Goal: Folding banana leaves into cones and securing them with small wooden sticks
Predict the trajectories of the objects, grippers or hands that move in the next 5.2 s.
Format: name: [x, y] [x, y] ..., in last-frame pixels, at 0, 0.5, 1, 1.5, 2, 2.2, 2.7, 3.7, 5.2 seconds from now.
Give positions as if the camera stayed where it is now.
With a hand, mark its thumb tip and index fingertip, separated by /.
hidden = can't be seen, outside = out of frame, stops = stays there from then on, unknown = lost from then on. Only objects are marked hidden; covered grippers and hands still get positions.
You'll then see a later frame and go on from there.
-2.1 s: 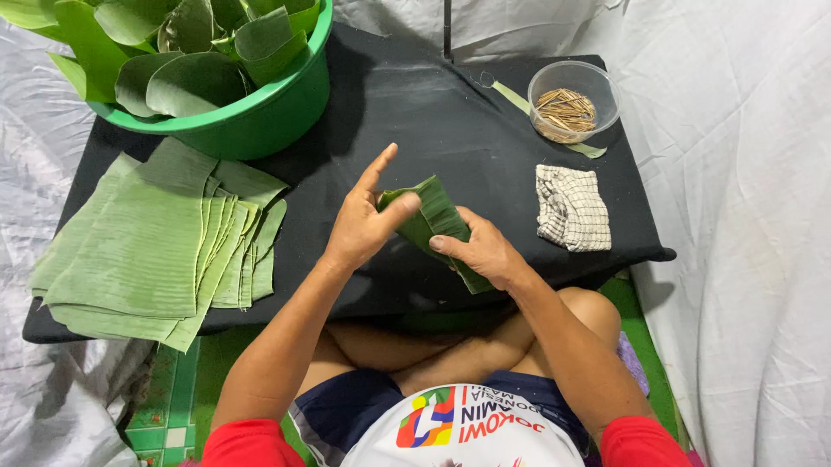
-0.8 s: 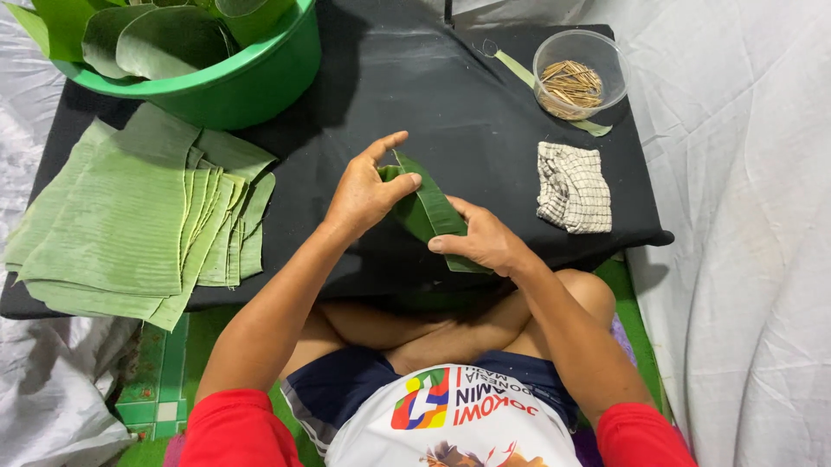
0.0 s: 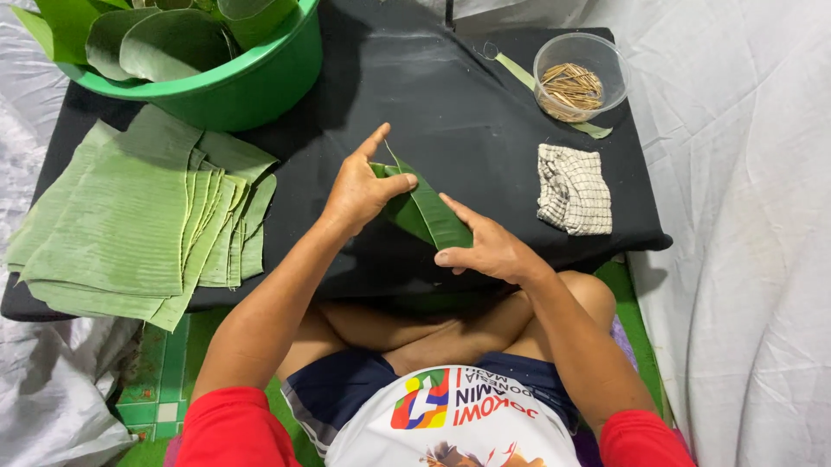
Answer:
banana leaf cone: [427, 211] [422, 211] [426, 207] [419, 205] [416, 204] [414, 204] [414, 198] [407, 188] [409, 199]
left hand: [409, 185]/[386, 127] [422, 180]/[390, 128] [415, 191]/[396, 123] [410, 182]/[390, 124] [415, 183]/[386, 127] [414, 178]/[377, 133] [415, 171]/[379, 124] [403, 159]/[362, 123] [416, 185]/[386, 146]
right hand: [436, 263]/[439, 199] [435, 259]/[436, 192] [428, 260]/[441, 183] [432, 255]/[434, 187] [429, 239]/[431, 185] [433, 231]/[422, 191] [437, 214]/[435, 182] [428, 218]/[427, 186] [430, 216]/[428, 193]

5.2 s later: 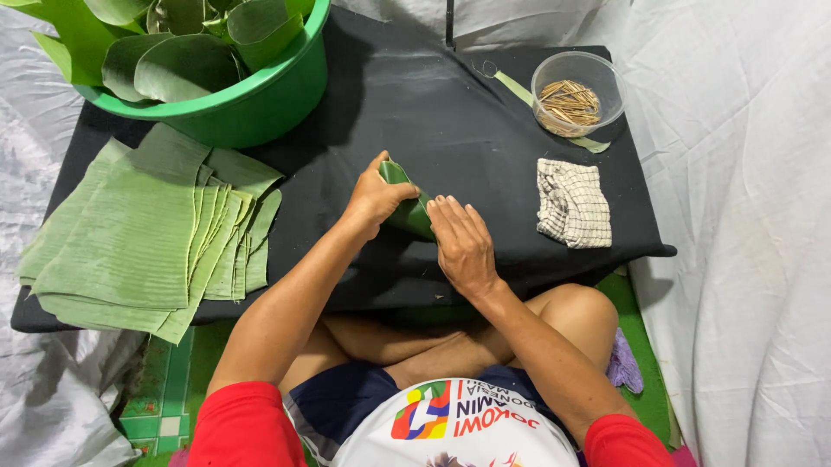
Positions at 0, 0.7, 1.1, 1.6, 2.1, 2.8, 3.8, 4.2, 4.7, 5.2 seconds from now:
banana leaf cone: [410, 208] [414, 199] [419, 186] [418, 208] [422, 183] [431, 163] [418, 153] [427, 155] [434, 176] [451, 205]
left hand: [417, 194]/[387, 155] [412, 181]/[386, 124] [406, 182]/[384, 109] [406, 201]/[421, 190] [392, 133]/[398, 122] [442, 192]/[440, 148] [429, 173]/[416, 150] [447, 187]/[437, 161] [446, 224]/[444, 196] [445, 257]/[459, 225]
right hand: [431, 223]/[429, 201] [439, 239]/[439, 193] [447, 231]/[441, 202] [445, 253]/[434, 217] [446, 240]/[442, 216] [437, 241]/[440, 240] [486, 205]/[459, 191] [442, 224]/[466, 199] [476, 193]/[497, 134] [483, 229]/[473, 206]

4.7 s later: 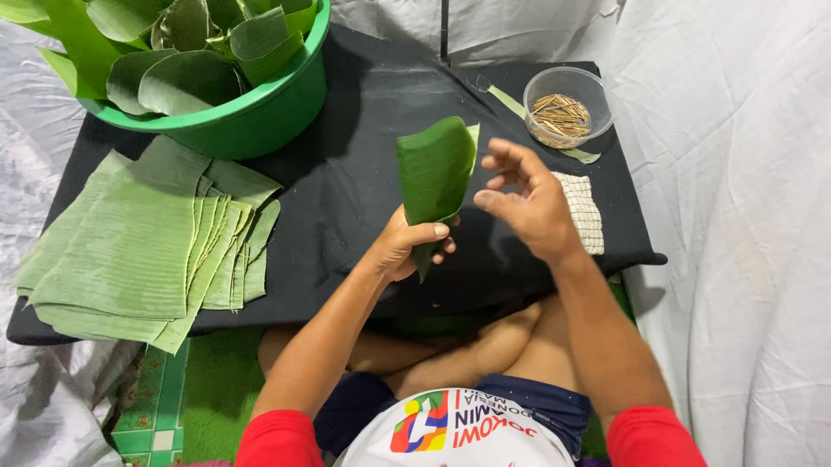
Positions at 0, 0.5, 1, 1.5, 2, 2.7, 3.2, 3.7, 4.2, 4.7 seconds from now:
banana leaf cone: [434, 184] [451, 211] [467, 225] [469, 221] [474, 216] [482, 206] [463, 167] [460, 144] [455, 141] [442, 129]
left hand: [445, 230]/[443, 203] [444, 261]/[458, 230] [446, 274]/[464, 242] [434, 249]/[458, 240] [434, 233]/[465, 245] [452, 254]/[462, 221] [449, 211]/[455, 187] [456, 182]/[458, 164] [452, 180]/[455, 164] [442, 175]/[443, 158]
right hand: [474, 199]/[494, 145] [481, 234]/[472, 213] [485, 264]/[466, 253] [487, 265]/[475, 254] [492, 259]/[487, 240] [501, 243]/[496, 224] [576, 128]/[578, 111] [557, 110]/[550, 109] [552, 111]/[555, 111] [551, 108]/[550, 96]

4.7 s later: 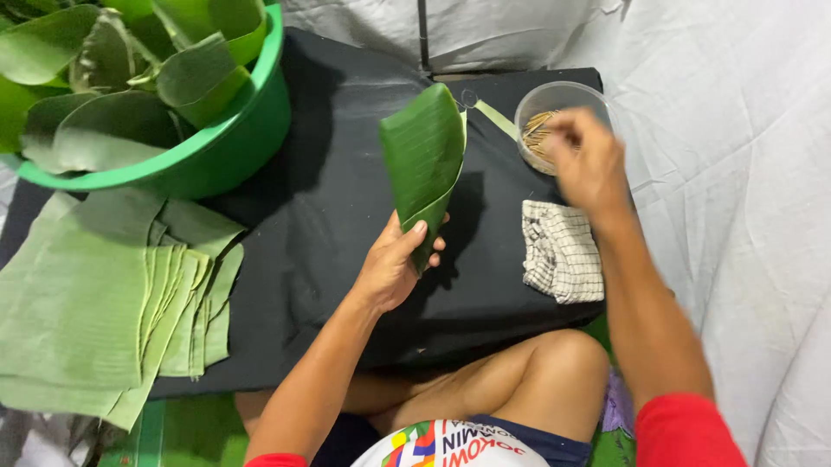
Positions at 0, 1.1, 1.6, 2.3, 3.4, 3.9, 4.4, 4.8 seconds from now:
banana leaf cone: [423, 169] [405, 208] [416, 218] [432, 222] [442, 217] [453, 234] [440, 218] [426, 223]
small wooden stick: hidden [421, 281] [423, 291] [439, 284] [458, 269] [458, 280] hidden hidden
left hand: [425, 222]/[427, 198] [415, 280]/[411, 239] [424, 287]/[430, 249] [410, 276]/[429, 236] [423, 279]/[439, 242] [429, 288]/[443, 246] [432, 271]/[427, 229] [408, 260]/[403, 224]
right hand: [548, 140]/[547, 127] [433, 286]/[425, 288] [436, 287]/[425, 292] [446, 290]/[440, 285] [479, 262]/[482, 259] [468, 277]/[479, 270] [449, 256]/[464, 220] [433, 258]/[439, 232]

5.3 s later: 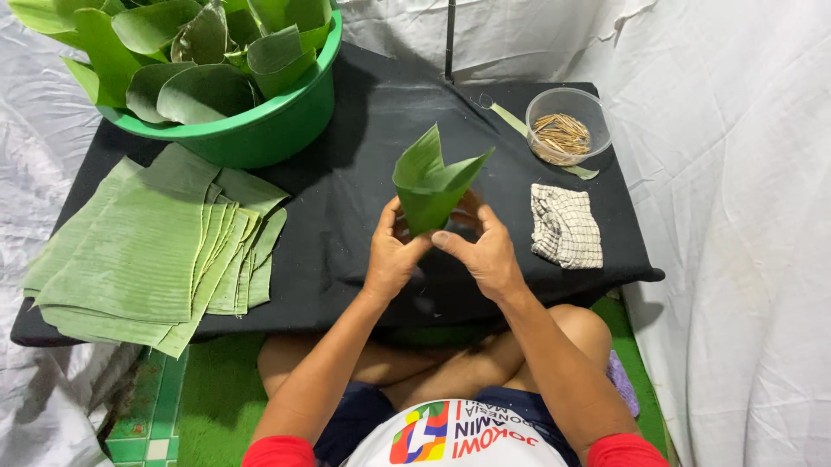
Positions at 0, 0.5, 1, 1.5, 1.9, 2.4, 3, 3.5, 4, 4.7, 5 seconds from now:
banana leaf cone: [434, 191] [446, 202] [440, 199] [449, 198] [453, 197] [449, 187] [445, 188] [459, 225] [457, 241] [420, 205] [415, 199]
left hand: [441, 236]/[412, 193] [444, 252]/[408, 182] [443, 243]/[406, 186] [448, 251]/[410, 182] [450, 257]/[406, 176] [454, 244]/[419, 183] [447, 238]/[417, 183] [444, 253]/[432, 213] [435, 248]/[442, 236] [400, 214]/[394, 186] [409, 223]/[386, 181]
right hand: [427, 237]/[449, 197] [441, 245]/[454, 211] [446, 243]/[462, 190] [446, 254]/[465, 200] [469, 227]/[479, 179] [454, 242]/[472, 183] [465, 218]/[479, 174] [473, 224]/[484, 194] [470, 231]/[484, 215] [439, 237]/[452, 203] [432, 236]/[448, 197]

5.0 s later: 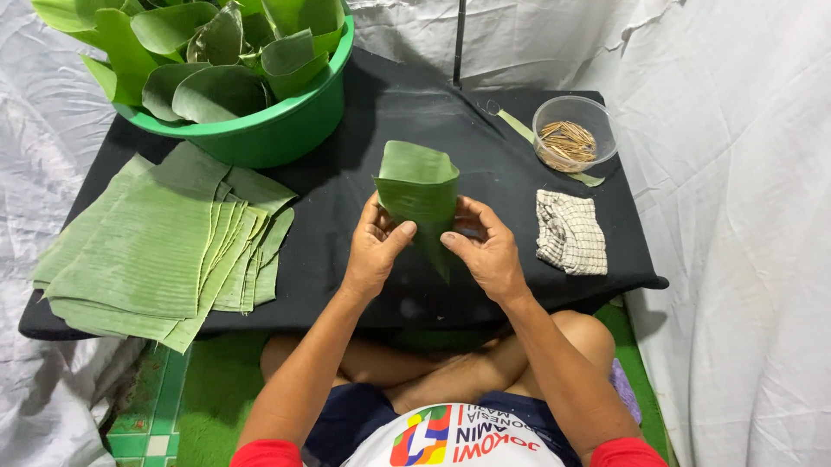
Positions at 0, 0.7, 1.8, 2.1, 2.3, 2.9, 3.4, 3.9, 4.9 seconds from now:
banana leaf cone: [419, 201] [366, 156] outside [183, 12] [185, 16] [195, 57] [206, 57] stops
flat banana leaf sheet: [138, 246] [138, 246] [138, 246] [138, 246] [138, 246] [138, 246] [138, 246] [138, 246] [176, 230]
left hand: [413, 225]/[391, 183] [363, 197]/[328, 151] [147, 24]/outside [182, 66]/[139, 14] [186, 70]/[121, 15] [189, 111]/[171, 82] [137, 156]/[126, 133] [111, 247]/[84, 230] [95, 251]/[61, 242]
right hand: [436, 237]/[453, 200] [376, 200]/[384, 150] [165, 21]/outside [198, 41]/outside [216, 53]/outside [223, 87]/[196, 46] [224, 142]/[211, 126] [194, 251]/[209, 235] [196, 264]/[206, 253]

